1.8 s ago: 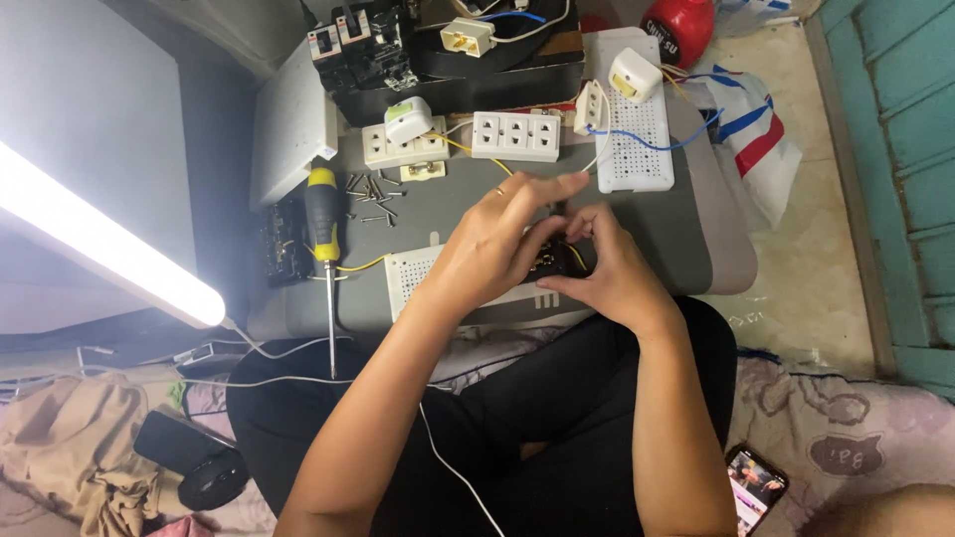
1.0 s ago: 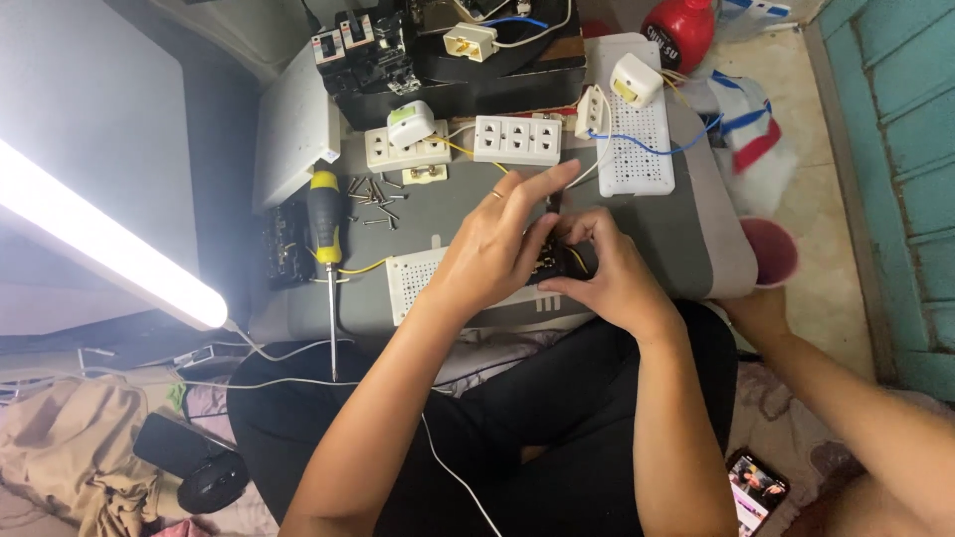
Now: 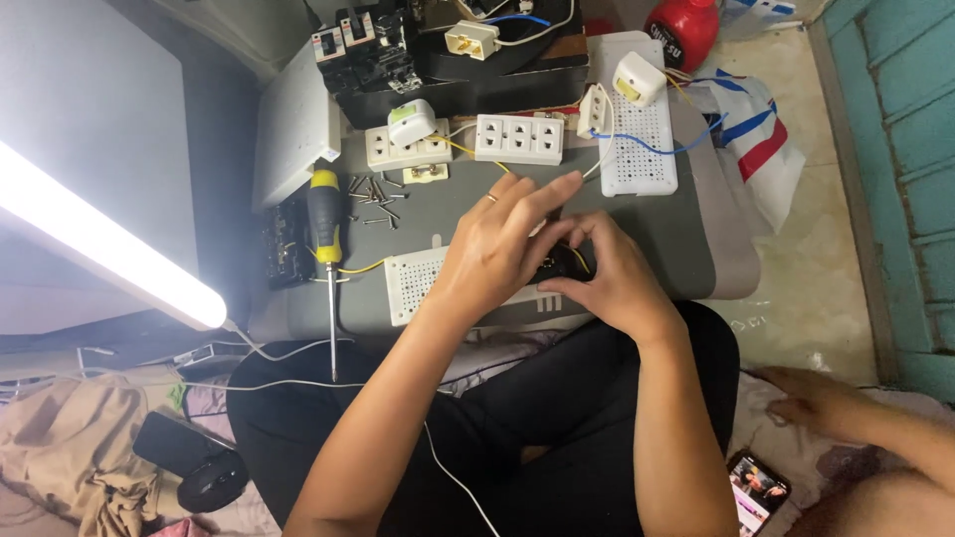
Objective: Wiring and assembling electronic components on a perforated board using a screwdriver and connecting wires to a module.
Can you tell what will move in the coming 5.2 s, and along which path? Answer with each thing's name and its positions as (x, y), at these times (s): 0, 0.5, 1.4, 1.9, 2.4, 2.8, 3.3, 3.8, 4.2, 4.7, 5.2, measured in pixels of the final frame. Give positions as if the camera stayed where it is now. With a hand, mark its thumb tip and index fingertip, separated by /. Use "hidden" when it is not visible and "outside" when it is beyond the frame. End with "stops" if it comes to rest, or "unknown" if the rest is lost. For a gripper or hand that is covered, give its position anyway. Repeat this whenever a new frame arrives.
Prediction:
black socket module with wires: (555, 264) (552, 264) (553, 268) (554, 262) (541, 261) (527, 252) (520, 252) (537, 244) (585, 218) (576, 270) (567, 216)
small black screwdriver with blue cap: (554, 215) (544, 215) (556, 221) (557, 215) (533, 204) (410, 213) (416, 246) (470, 245) (486, 252) (498, 286) (448, 256)
white perforated board: (458, 280) (458, 280) (458, 280) (458, 280) (458, 280) (458, 280) (458, 280) (503, 276) (505, 267) (484, 289) (454, 276)
left hand: (563, 216)/(574, 175) (555, 223)/(561, 180) (574, 225)/(580, 182) (566, 222)/(572, 181) (543, 214)/(523, 156) (430, 224)/(349, 166) (445, 253)/(442, 220) (507, 314)/(471, 238) (500, 319)/(484, 246) (499, 335)/(490, 279) (490, 277)/(467, 222)
right hand: (545, 286)/(582, 248) (545, 289)/(577, 256) (542, 292)/(578, 260) (545, 288)/(583, 262) (542, 291)/(570, 238) (543, 266)/(536, 227) (551, 252)/(536, 217) (577, 237)/(559, 216) (638, 222)/(617, 200) (656, 251)/(613, 225) (627, 214)/(597, 201)

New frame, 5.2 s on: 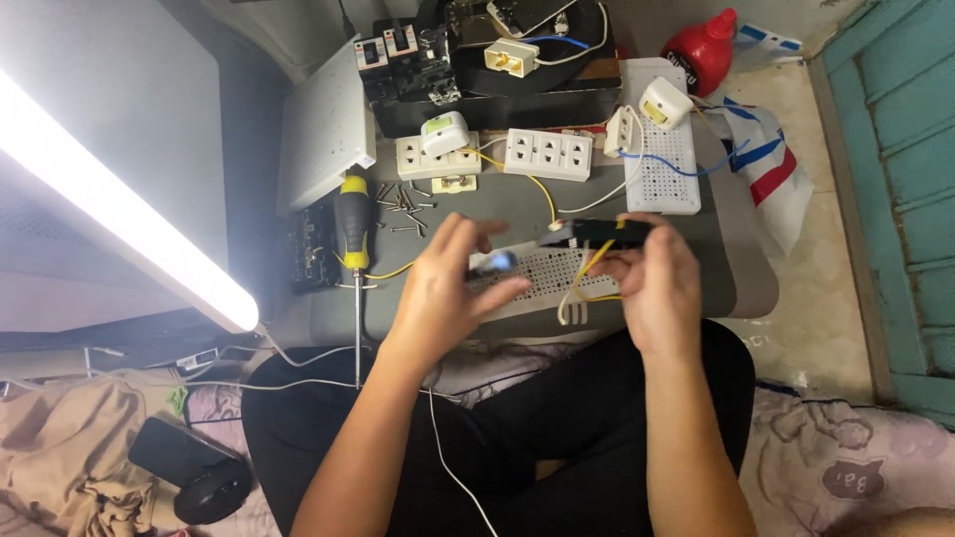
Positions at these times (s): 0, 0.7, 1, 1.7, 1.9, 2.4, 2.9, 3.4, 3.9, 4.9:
black socket module with wires: (600, 234) (546, 254) (541, 255) (537, 258) (537, 259) (535, 261) (536, 243) (531, 249) stops
small black screwdriver with blue cap: (488, 268) (482, 259) (475, 243) (463, 237) (464, 237) (464, 237) (461, 238) (460, 231) (459, 232) (462, 245)
left hand: (530, 291)/(509, 236) (507, 258)/(500, 234) (494, 249)/(489, 240) (478, 236)/(486, 225) (486, 242)/(485, 231) (491, 243)/(485, 234) (487, 239)/(483, 223) (480, 238)/(475, 231) (479, 237)/(471, 228) (491, 253)/(475, 241)
right hand: (662, 234)/(630, 221) (587, 253)/(571, 239) (569, 257)/(564, 240) (566, 257)/(559, 244) (566, 257)/(558, 244) (563, 260)/(558, 243) (573, 256)/(579, 235) (577, 268)/(571, 225) (575, 264)/(578, 221) (575, 268)/(582, 240)

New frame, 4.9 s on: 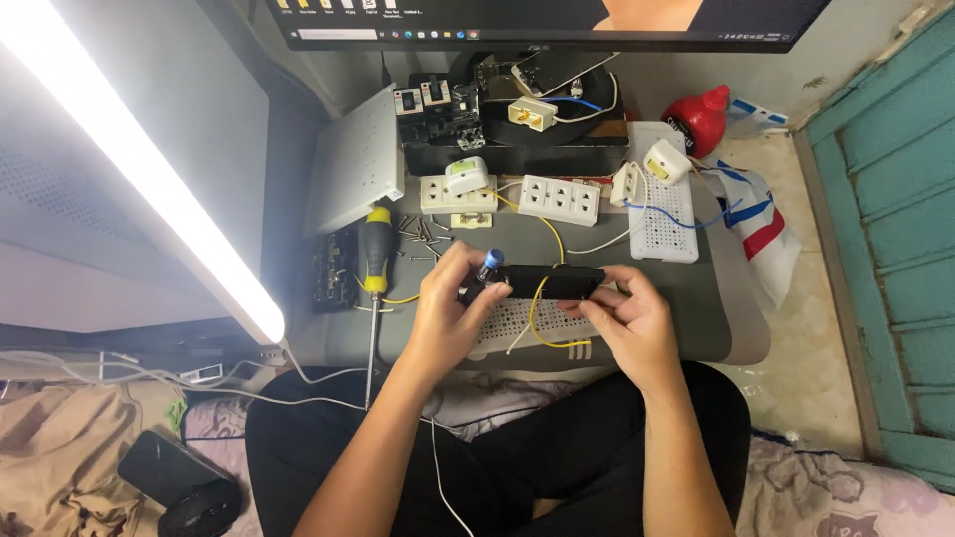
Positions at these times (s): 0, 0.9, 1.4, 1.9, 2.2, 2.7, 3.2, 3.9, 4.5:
black socket module with wires: (543, 280) (546, 278) (547, 281) (546, 282) (545, 280) (587, 325) (602, 322) (559, 337) (556, 335)
small black screwdriver with blue cap: (483, 273) (488, 271) (491, 274) (489, 272) (489, 271) (518, 289) (472, 273) (489, 285) (530, 298)
left hand: (510, 282)/(495, 271) (506, 279)/(498, 269) (509, 281)/(500, 270) (507, 281)/(499, 272) (506, 279)/(498, 269) (534, 298)/(545, 300) (486, 277)/(488, 263) (497, 284)/(503, 264) (537, 305)/(534, 264)
right hand: (584, 303)/(591, 277) (590, 302)/(597, 277) (587, 301)/(597, 278) (586, 303)/(596, 279) (587, 303)/(598, 278) (635, 381)/(606, 273) (564, 335)/(603, 275) (534, 345)/(558, 303) (538, 346)/(559, 308)

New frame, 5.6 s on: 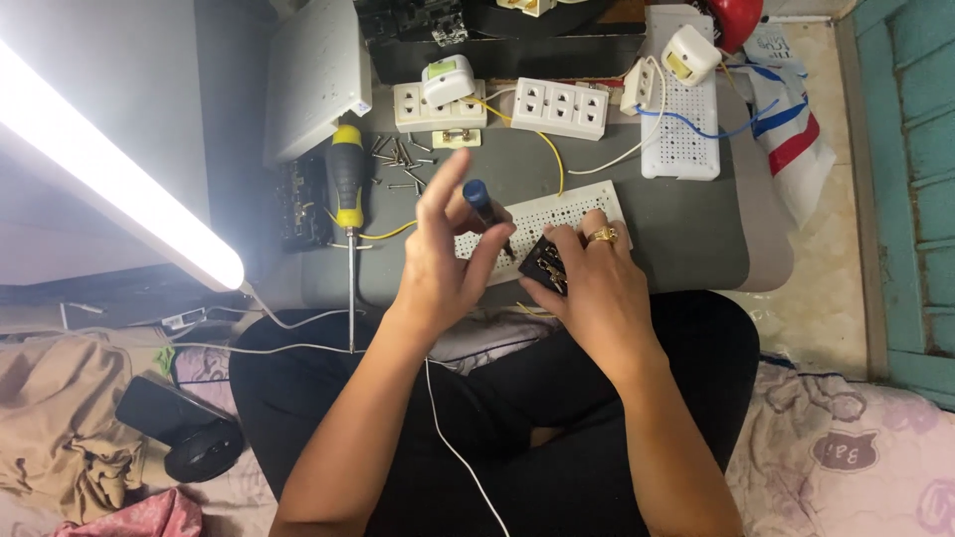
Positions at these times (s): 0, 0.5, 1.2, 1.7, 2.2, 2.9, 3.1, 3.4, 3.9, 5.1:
black socket module with wires: (552, 268) (555, 270) (585, 282) (604, 272) (580, 233) (549, 242) (540, 247) (549, 254) (540, 255) (547, 268)
small black screwdriver with blue cap: (488, 216) (390, 160) (375, 149) (344, 164) (418, 181) (506, 230) (503, 228) (485, 215) (452, 197) (507, 228)
left hand: (504, 225)/(460, 157) (410, 153)/(384, 147) (389, 141)/(373, 139) (355, 159)/(332, 143) (449, 195)/(438, 183) (510, 273)/(512, 208) (507, 282)/(506, 212) (498, 262)/(484, 211) (470, 208)/(435, 141) (517, 238)/(528, 183)
right hand: (531, 280)/(555, 240) (534, 285)/(552, 236) (556, 272)/(567, 225) (594, 235)/(599, 214) (628, 209)/(624, 215) (528, 277)/(561, 197) (533, 271)/(540, 212) (534, 279)/(538, 223) (528, 279)/(534, 226) (531, 295)/(529, 234)

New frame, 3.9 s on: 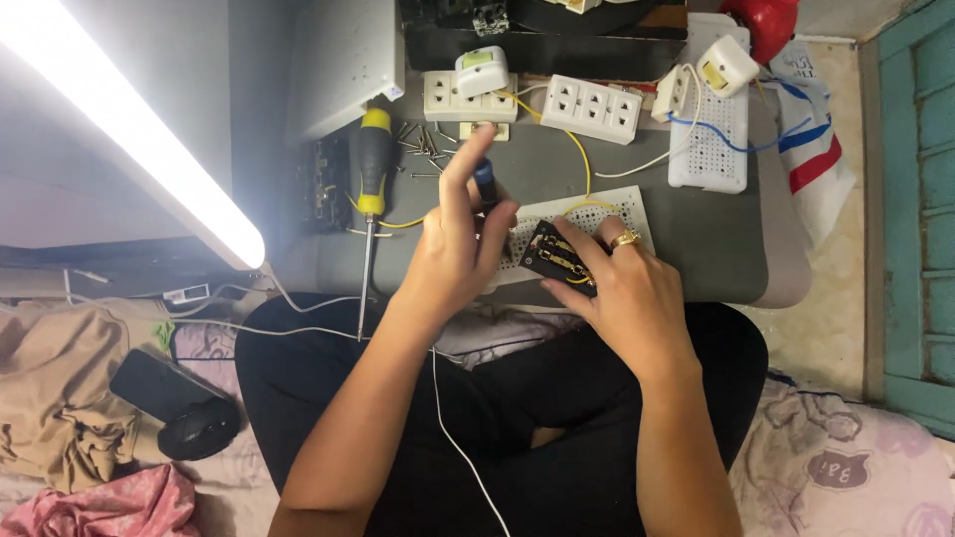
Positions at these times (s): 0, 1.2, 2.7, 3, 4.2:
small black screwdriver with blue cap: (486, 191) (543, 227) (551, 258) (546, 254) (543, 253)
left hand: (503, 204)/(475, 131) (553, 237)/(570, 183) (559, 271)/(594, 232) (557, 271)/(581, 222) (560, 265)/(588, 216)
right hand: (549, 280)/(560, 226) (552, 296)/(555, 235) (551, 298)/(561, 252) (555, 301)/(562, 251) (550, 293)/(571, 246)

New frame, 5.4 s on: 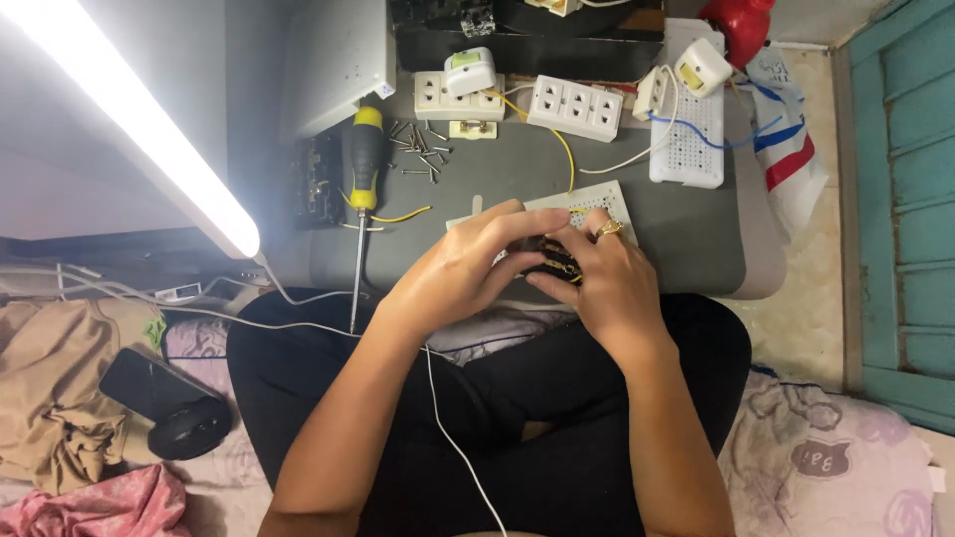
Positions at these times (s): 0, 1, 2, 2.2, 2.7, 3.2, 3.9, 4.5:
black socket module with wires: (555, 261) (554, 250) (559, 242) (579, 236) (734, 189) (709, 91) (691, 117) (706, 102)
small black screwdriver with blue cap: (530, 243) (508, 198) (452, 150) (442, 143) (479, 176) (482, 179) (515, 231) (495, 244)
white perforated board: (543, 228) (543, 228) (543, 228) (543, 228) (543, 228) (543, 228) (569, 230) (652, 171)
left hand: (540, 255)/(561, 210) (502, 223)/(509, 192) (447, 176)/(435, 166) (440, 165)/(431, 152) (472, 191)/(474, 173) (476, 194)/(478, 176) (516, 297)/(520, 210) (505, 253)/(506, 165)
right hand: (533, 277)/(550, 238) (532, 272)/(554, 227) (537, 264)/(561, 215) (547, 251)/(582, 199) (762, 200)/(739, 144) (693, 101)/(734, 61) (697, 118)/(728, 88) (737, 176)/(740, 156)

